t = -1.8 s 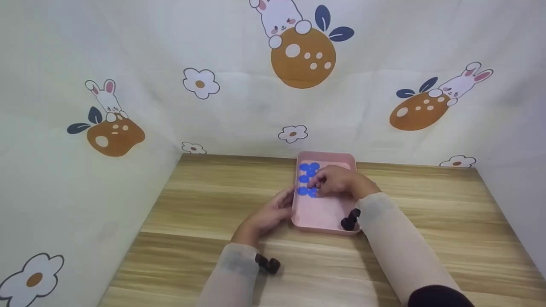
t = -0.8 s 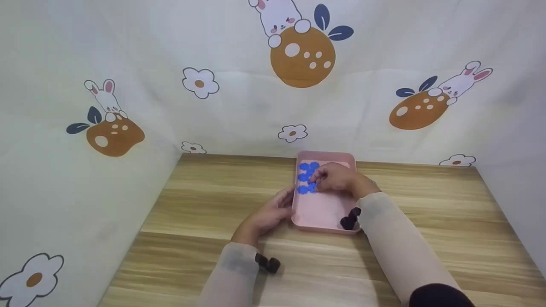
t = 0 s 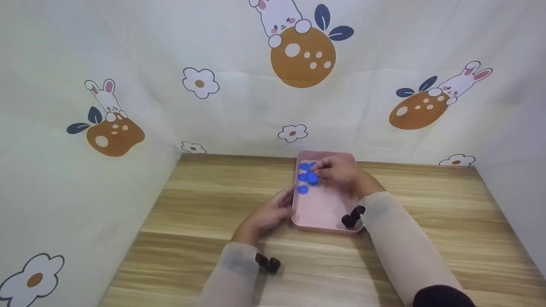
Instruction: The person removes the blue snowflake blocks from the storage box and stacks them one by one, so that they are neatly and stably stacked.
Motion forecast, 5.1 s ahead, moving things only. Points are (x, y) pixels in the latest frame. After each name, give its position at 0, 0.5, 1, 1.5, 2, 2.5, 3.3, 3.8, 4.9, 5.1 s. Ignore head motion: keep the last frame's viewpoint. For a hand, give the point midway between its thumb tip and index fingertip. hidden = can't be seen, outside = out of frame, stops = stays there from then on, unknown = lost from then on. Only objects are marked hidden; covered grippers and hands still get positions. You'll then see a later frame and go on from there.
blue snowflake block: (312, 177) (333, 168) (362, 172) (372, 178) (372, 182) stops
right hand: (311, 174) (332, 166) (362, 170) (372, 177) (372, 181) (371, 182) (370, 175) (352, 166) (315, 160) (313, 162)

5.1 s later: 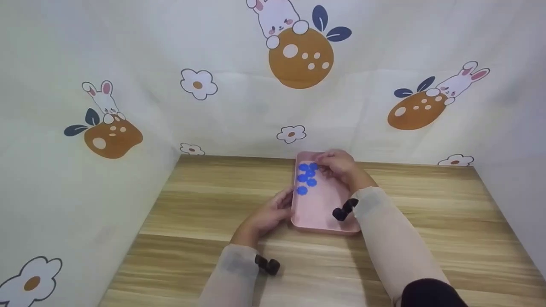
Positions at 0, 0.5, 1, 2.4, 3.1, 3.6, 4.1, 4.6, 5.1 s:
blue snowflake block: (311, 182) (311, 182) (311, 183) (314, 183) (315, 176) (342, 169) (364, 171) (371, 180) (371, 182)
right hand: (312, 163) (310, 175) (309, 184) (310, 180) (313, 173) (342, 167) (365, 171) (372, 177) (371, 180)

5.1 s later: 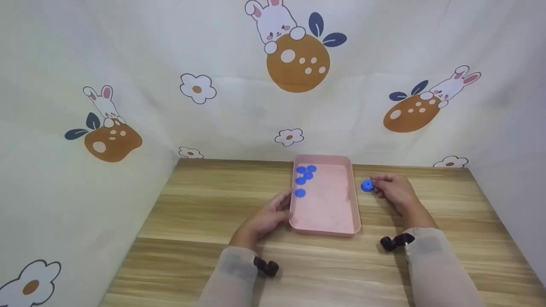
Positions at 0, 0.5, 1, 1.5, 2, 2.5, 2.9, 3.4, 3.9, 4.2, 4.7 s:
right hand: (368, 182) (369, 183) (368, 183) (369, 183) (362, 173) (331, 165) (315, 160) (306, 170) (306, 175) stops

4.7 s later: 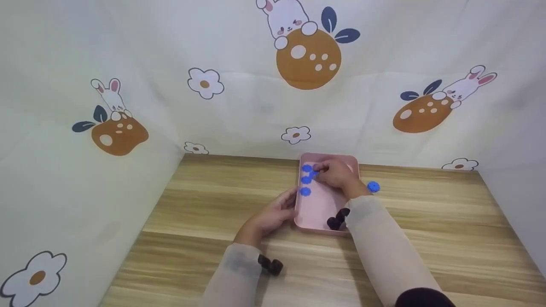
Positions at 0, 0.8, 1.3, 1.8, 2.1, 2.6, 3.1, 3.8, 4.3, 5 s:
blue snowflake block: (313, 174) (315, 176) (316, 174) (315, 172) (315, 164) (327, 157) (358, 165) (377, 178) (375, 184) (374, 185)
right hand: (311, 176) (313, 179) (314, 178) (314, 170) (315, 162) (328, 156) (360, 164) (377, 177) (375, 183) (375, 184)

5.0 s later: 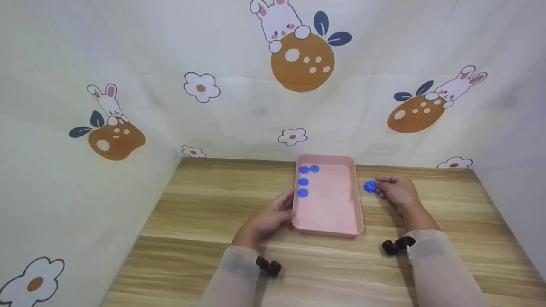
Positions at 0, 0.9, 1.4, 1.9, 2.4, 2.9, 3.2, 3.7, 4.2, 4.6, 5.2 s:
blue snowflake block: (315, 169) (315, 169) (315, 169) (315, 169) (315, 169) (315, 169) (314, 169) (313, 169) (315, 167) (315, 165) (315, 155)
right hand: (372, 184) (359, 173) (338, 164) (319, 160) (315, 162) (314, 167) (313, 170) (312, 172) (316, 169) (315, 165) (316, 155)

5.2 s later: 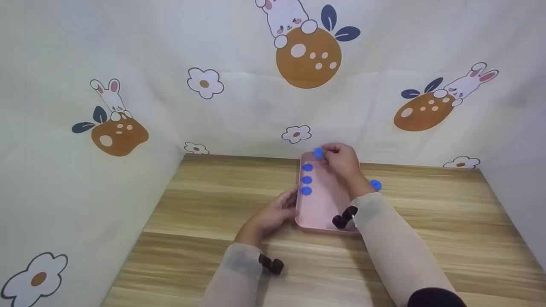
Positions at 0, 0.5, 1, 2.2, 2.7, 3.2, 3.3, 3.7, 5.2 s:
blue snowflake block: (319, 153) (339, 153) (367, 164) (376, 182) (376, 183) (375, 183) (376, 184) (374, 185) hidden
right hand: (320, 152) (340, 152) (368, 164) (378, 182) (378, 182) (378, 183) (378, 183) (378, 180) (311, 164)

